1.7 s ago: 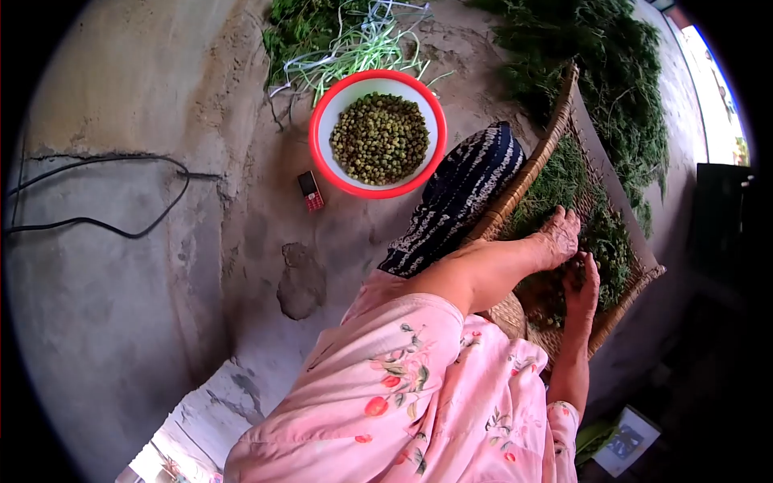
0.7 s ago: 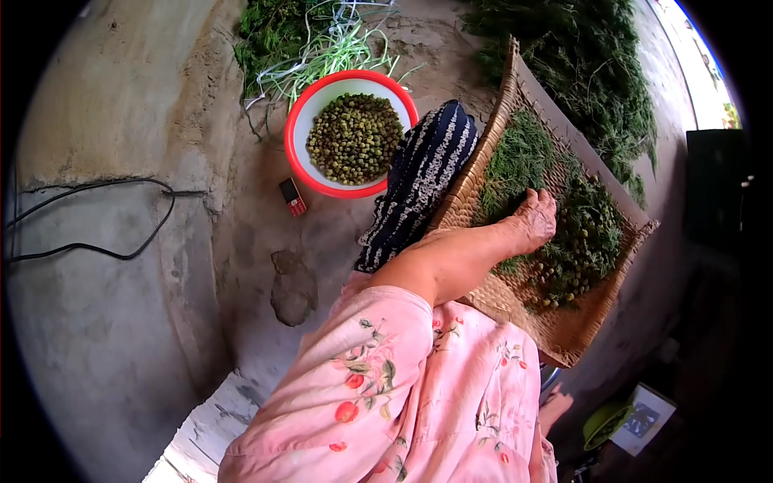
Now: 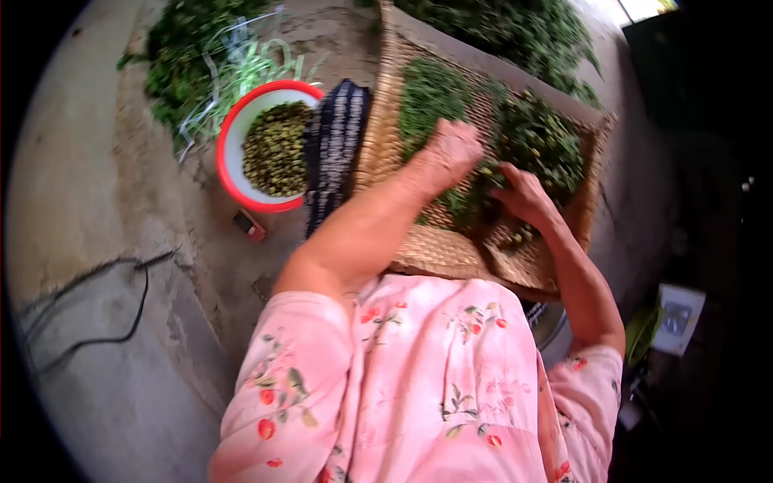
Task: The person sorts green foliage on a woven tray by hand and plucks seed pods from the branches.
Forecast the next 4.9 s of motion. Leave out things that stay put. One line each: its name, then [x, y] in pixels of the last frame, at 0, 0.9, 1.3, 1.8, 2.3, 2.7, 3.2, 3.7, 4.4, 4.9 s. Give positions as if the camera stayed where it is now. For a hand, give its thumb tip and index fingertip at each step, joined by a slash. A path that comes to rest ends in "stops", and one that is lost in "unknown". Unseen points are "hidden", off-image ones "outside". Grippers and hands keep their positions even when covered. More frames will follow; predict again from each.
handful of green seed pods: hidden hidden hidden hidden [471, 163] [478, 153] [472, 148] [463, 147] [206, 101] hidden
left hand: [463, 153]/[461, 152] [444, 162]/[443, 152] [461, 154]/[461, 154] [455, 169]/[460, 157] [461, 161]/[467, 149] [478, 140]/[480, 138] [475, 134]/[477, 125] [471, 117]/[479, 127] [182, 71]/[191, 71] [305, 33]/[312, 34]
right hand: [494, 192]/[499, 169] [508, 142]/[510, 131] [476, 173]/[468, 160] [480, 173]/[476, 165] [494, 152]/[491, 149] [495, 153]/[491, 149] [506, 147]/[502, 142] [516, 143]/[507, 132] [470, 171]/[469, 154] [512, 148]/[505, 142]

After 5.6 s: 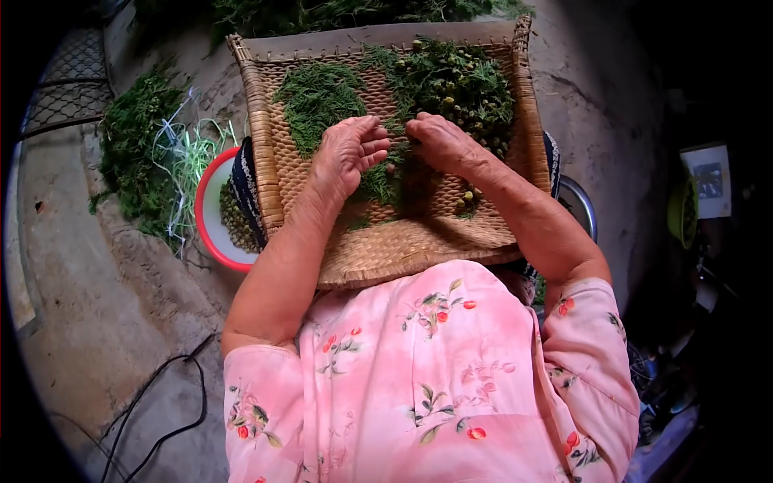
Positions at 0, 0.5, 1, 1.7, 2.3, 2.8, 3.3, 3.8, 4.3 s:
handful of green seed pods: hidden [367, 141] [363, 140] [379, 150] [361, 136] [351, 134] [357, 134] [364, 133] [371, 132]
left hand: [370, 114]/[377, 120] [358, 109]/[375, 124] [341, 107]/[363, 120] [361, 103]/[392, 123] [349, 107]/[368, 116] [343, 104]/[357, 113] [373, 166]/[369, 154] [385, 124]/[383, 127] [365, 109]/[375, 111]
right hand: [419, 143]/[416, 136] [393, 135]/[391, 126] [407, 156]/[404, 144] [385, 146]/[377, 132] [440, 131]/[437, 131] [417, 125]/[408, 119] [419, 127]/[406, 116] [419, 103]/[412, 93] [422, 142]/[411, 135]

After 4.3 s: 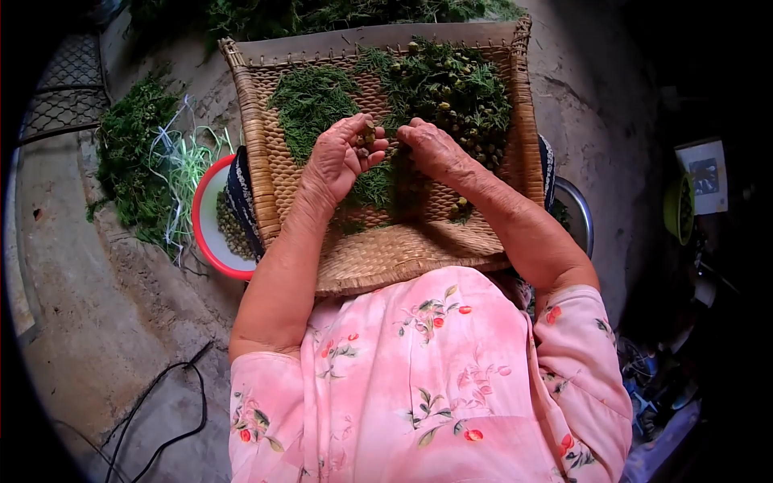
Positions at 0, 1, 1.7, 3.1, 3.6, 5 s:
handful of green seed pods: [366, 140] [362, 154] [367, 155] [365, 146] [171, 211] hidden
bunch of green sprigs with seed pods: [454, 93] [454, 93] [454, 93] [454, 93] [454, 93] [446, 113]
left hand: [359, 116]/[369, 119] [349, 121]/[367, 134] [351, 119]/[372, 134] [344, 107]/[373, 123] [144, 199]/[157, 188] [434, 192]/[447, 175]
right hand: [417, 149]/[406, 142] [389, 140]/[385, 131] [403, 138]/[404, 127] [404, 131]/[399, 111] [414, 166]/[401, 144] [456, 80]/[454, 68]

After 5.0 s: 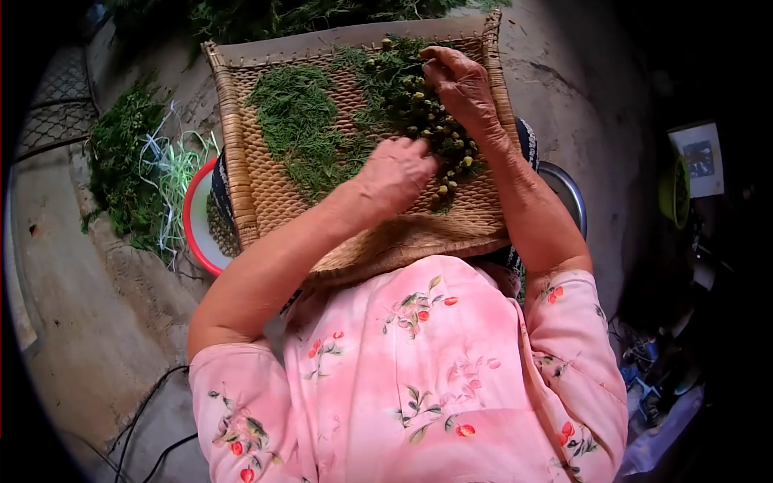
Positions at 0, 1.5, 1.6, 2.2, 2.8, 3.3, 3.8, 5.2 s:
bunch of green sprigs with seed pods: [423, 101] [417, 89] [418, 87] [423, 82] stops
left hand: [413, 181]/[425, 163] [323, 127]/[324, 127] [292, 132]/[296, 128] [340, 157]/[342, 147] [344, 131]/[353, 127] [338, 124]/[334, 128] [351, 141]/[346, 133] [354, 173]/[356, 158]
right hand: [428, 66]/[425, 55] [381, 143]/[374, 132] [382, 140]/[375, 128] [387, 140]/[376, 125] [382, 134]/[374, 127] [364, 150]/[357, 144] [382, 127]/[377, 120] [374, 147]/[375, 138]

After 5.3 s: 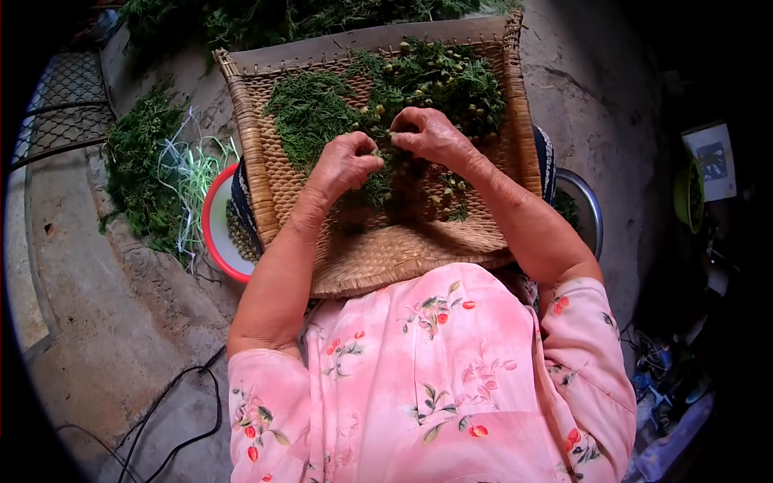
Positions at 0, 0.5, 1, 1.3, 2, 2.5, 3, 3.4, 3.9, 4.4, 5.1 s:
handful of green seed pods: hidden [365, 153] [357, 147] [357, 147] [347, 140] [351, 140] [360, 154] [353, 142] [346, 143] [355, 146] [355, 148]
left hand: [379, 162]/[374, 152] [351, 108]/[370, 121] [350, 115]/[362, 127] [348, 116]/[362, 129] [338, 107]/[352, 123] [341, 110]/[354, 122] [344, 109]/[366, 124] [340, 109]/[359, 122] [334, 111]/[350, 120] [341, 115]/[359, 127] [342, 113]/[360, 126]
right hand: [394, 137]/[397, 130] [373, 139]/[365, 125] [403, 172]/[393, 170] [402, 170]/[395, 167] [399, 167]/[394, 160] [389, 196]/[389, 193] [366, 151]/[359, 139] [419, 145]/[412, 139] [398, 153]/[394, 144] [401, 150]/[398, 141] [400, 170]/[394, 159]

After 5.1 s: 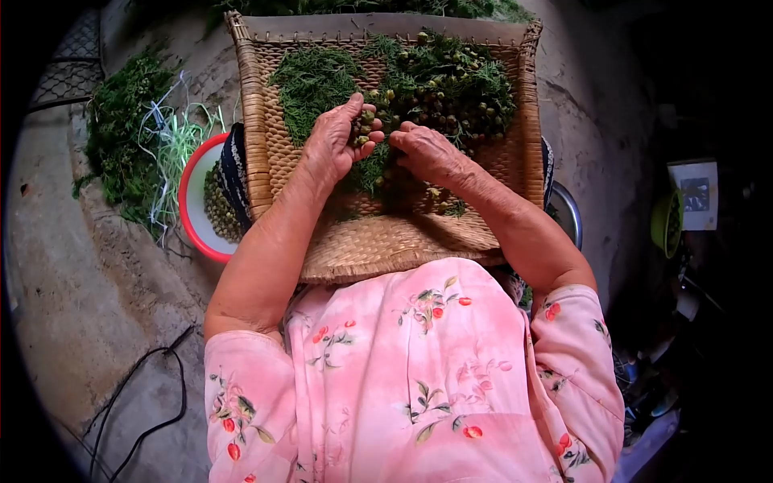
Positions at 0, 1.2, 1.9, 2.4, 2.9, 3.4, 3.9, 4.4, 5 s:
left hand: [356, 91]/[371, 108] [355, 94]/[367, 109] [363, 88]/[381, 113] [351, 84]/[367, 102] [362, 88]/[377, 110] [368, 96]/[380, 114] [379, 98]/[389, 118] [378, 103]/[387, 121] [370, 95]/[389, 118]
right hand: [403, 159]/[398, 146] [404, 183]/[396, 172] [403, 125]/[401, 112] [395, 172]/[394, 162] [407, 145]/[406, 135] [408, 197]/[402, 197] [418, 152]/[418, 140] [427, 188]/[424, 181] [400, 133]/[403, 119]

